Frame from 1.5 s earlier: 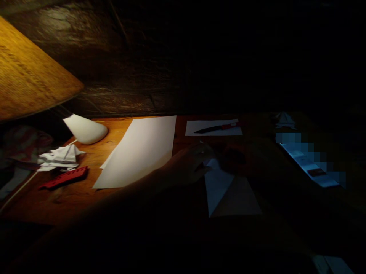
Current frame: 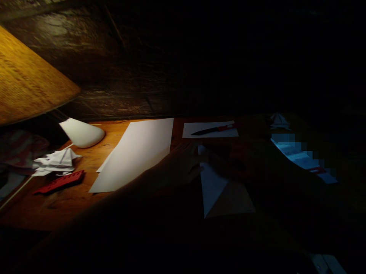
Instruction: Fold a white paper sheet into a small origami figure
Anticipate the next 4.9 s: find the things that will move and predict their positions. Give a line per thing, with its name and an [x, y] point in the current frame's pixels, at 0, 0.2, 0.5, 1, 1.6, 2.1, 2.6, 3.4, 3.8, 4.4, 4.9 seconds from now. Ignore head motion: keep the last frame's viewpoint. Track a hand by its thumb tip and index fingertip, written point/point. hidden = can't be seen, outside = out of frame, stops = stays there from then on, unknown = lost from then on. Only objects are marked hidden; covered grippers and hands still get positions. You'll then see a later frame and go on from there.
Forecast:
creased white origami paper: [221, 184] [220, 184] [220, 174] [214, 165] [217, 163] [214, 163] [216, 162] [213, 169] [209, 164] [203, 158] [209, 161]
left hand: [202, 169]/[208, 161] [207, 172]/[212, 149] [206, 161]/[197, 130] [206, 152]/[205, 149] [201, 142]/[199, 149] [199, 146]/[191, 143] [202, 155]/[209, 155] [207, 149]/[205, 155] [204, 152]/[203, 154] [200, 151]/[204, 150] [202, 148]/[205, 147]

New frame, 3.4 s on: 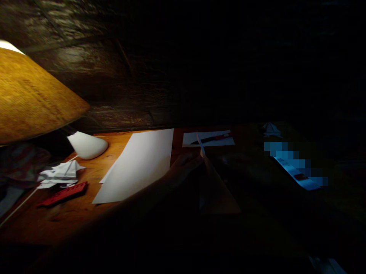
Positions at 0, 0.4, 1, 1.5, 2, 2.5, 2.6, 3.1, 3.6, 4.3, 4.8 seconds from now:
creased white origami paper: [212, 177] [207, 172] [202, 166] [208, 169] [210, 170] [216, 178] [217, 179] [221, 185] [218, 182] [219, 180] [214, 179]
left hand: [205, 157]/[204, 163] [202, 160]/[202, 163] [199, 159]/[203, 158] [201, 157]/[203, 156] [206, 163]/[205, 158] [208, 168]/[204, 154] [203, 162]/[196, 148] [212, 189]/[221, 184] [210, 185]/[213, 181] [204, 167]/[196, 146] [205, 173]/[202, 154]

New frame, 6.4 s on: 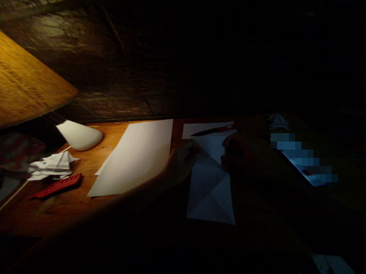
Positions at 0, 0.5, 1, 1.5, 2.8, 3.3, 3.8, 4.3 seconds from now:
creased white origami paper: [212, 174] [211, 179] [213, 178] [211, 178] [216, 170] [217, 167] [216, 160] [219, 162]
left hand: [198, 156]/[200, 155] [202, 158]/[203, 157] [202, 156]/[202, 155] [203, 156]/[206, 153] [208, 155]/[204, 149] [206, 156]/[197, 143] [205, 155]/[198, 147] [202, 152]/[203, 148]
right hand: [222, 157]/[225, 147] [222, 160]/[223, 146] [222, 156]/[218, 148] [222, 158]/[217, 149] [220, 151]/[219, 146] [223, 147]/[222, 144] [222, 155]/[221, 148] [226, 150]/[226, 151]

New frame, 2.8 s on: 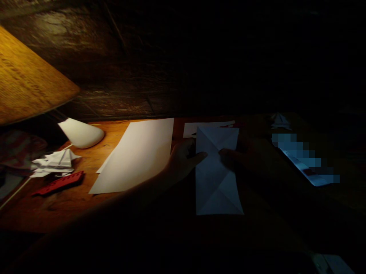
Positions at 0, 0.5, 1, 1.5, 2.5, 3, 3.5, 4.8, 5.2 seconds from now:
creased white origami paper: [217, 169] [218, 166] [217, 158] [220, 161] [215, 157] [216, 159] [216, 163] [218, 190] [216, 180]
left hand: [209, 154]/[205, 148] [207, 155]/[198, 142] [206, 153]/[199, 146] [203, 150]/[204, 146] [207, 156]/[203, 147] [212, 162]/[216, 156] [213, 168]/[216, 164] [215, 162]/[210, 168] [210, 154]/[206, 161]
right hand: [221, 150]/[220, 145] [224, 146]/[223, 143] [223, 154]/[222, 147] [227, 149]/[227, 150] [223, 153]/[221, 146] unknown

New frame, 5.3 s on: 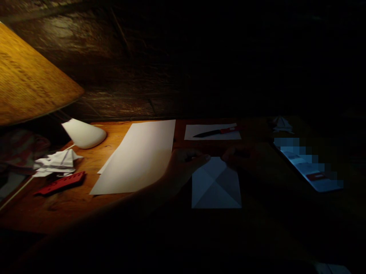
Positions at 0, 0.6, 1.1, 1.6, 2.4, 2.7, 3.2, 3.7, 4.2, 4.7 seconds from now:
creased white origami paper: [216, 182] [215, 173] [215, 173] [215, 176] [224, 171] [219, 166] [220, 175] [216, 173] [220, 166] [225, 163]
left hand: [211, 157]/[207, 164] [206, 151]/[197, 158] [202, 149]/[199, 154] [204, 151]/[198, 157] [203, 155]/[207, 155] [194, 156]/[203, 155] [197, 168]/[212, 170] [202, 162]/[208, 152] [214, 183]/[215, 168] [198, 173]/[214, 171]
right hand: [221, 155]/[224, 161] [225, 149]/[228, 155] [225, 148]/[229, 157] [223, 148]/[238, 160] [229, 149]/[225, 151] [233, 152]/[224, 150] [230, 169]/[220, 165] [224, 164]/[220, 163] [226, 173]/[220, 162] [231, 155]/[227, 138]

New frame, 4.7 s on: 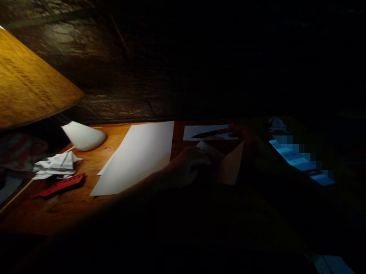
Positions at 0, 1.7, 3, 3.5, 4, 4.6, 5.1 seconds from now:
creased white origami paper: [223, 162] [211, 158] [211, 159] stops
left hand: [198, 172]/[213, 170] [207, 164]/[203, 145] [198, 166]/[202, 167] [204, 169]/[206, 171] [203, 169]/[207, 171] [203, 170]/[202, 175] [203, 169]/[202, 172]

